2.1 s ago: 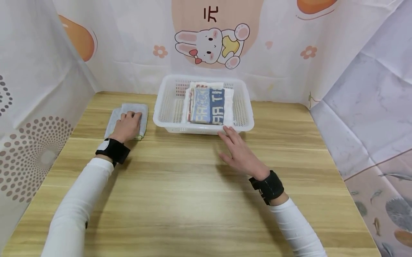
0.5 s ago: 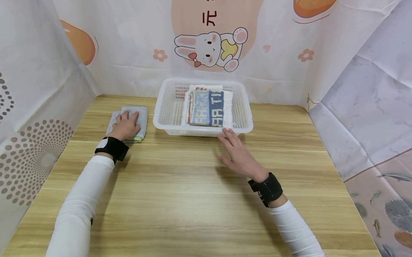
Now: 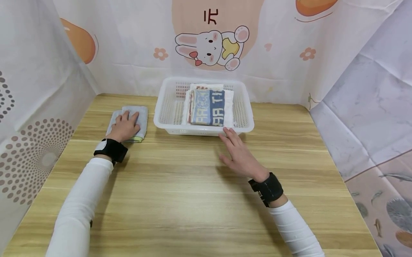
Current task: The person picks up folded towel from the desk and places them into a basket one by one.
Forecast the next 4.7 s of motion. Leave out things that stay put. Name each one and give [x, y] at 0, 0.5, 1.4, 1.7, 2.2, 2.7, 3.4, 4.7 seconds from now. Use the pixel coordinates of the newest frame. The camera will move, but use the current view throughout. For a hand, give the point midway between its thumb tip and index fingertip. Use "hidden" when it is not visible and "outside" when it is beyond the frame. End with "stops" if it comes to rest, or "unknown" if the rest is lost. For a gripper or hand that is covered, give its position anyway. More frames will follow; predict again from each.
folded gray and green towel stack: [128, 124] [128, 126] [128, 129] [128, 130] [128, 132] [129, 134] [132, 138] [141, 145]
left hand: [139, 118] [138, 120] [139, 123] [139, 124] [139, 127] [140, 129] [142, 133] [153, 140]

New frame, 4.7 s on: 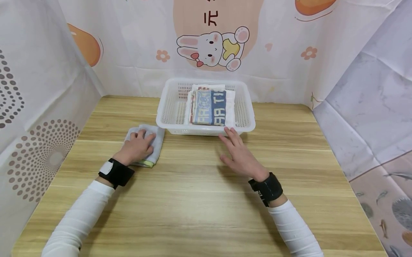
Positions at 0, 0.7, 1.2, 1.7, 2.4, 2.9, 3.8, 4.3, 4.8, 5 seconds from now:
folded gray and green towel stack: [144, 145] [146, 145] [146, 145] [146, 145] [148, 147] [151, 148] [152, 149] [153, 153] [156, 159] [160, 160]
left hand: [155, 140] [157, 141] [157, 141] [156, 141] [159, 142] [161, 143] [162, 145] [164, 148] [168, 153] [173, 155]

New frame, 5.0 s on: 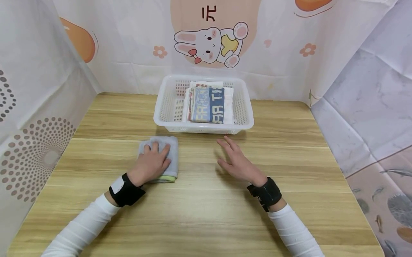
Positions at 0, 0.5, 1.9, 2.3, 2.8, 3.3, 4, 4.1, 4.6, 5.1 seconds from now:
folded gray and green towel stack: [158, 158] [167, 161] [182, 161] [186, 162] [188, 162] [189, 162] [191, 162] [191, 162] [195, 162] [195, 163]
left hand: [171, 153] [177, 153] [192, 154] [195, 154] [195, 153] [195, 152] [191, 149] [191, 149] [190, 147] [194, 148]

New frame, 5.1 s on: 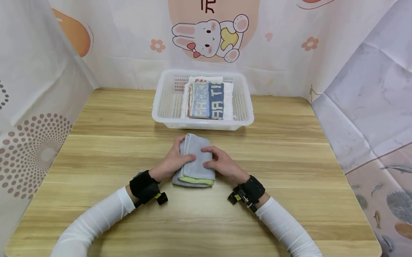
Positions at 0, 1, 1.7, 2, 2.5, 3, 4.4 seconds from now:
folded gray and green towel stack: [194, 160] [196, 158] [206, 120] [209, 101] [208, 95] [207, 98] [208, 100]
left hand: [193, 145] [200, 159] [208, 120] [210, 102] [210, 93] [207, 96] [203, 99]
right hand: [205, 158] [209, 158] [220, 120] [223, 101] [221, 92] [219, 97] [222, 102]

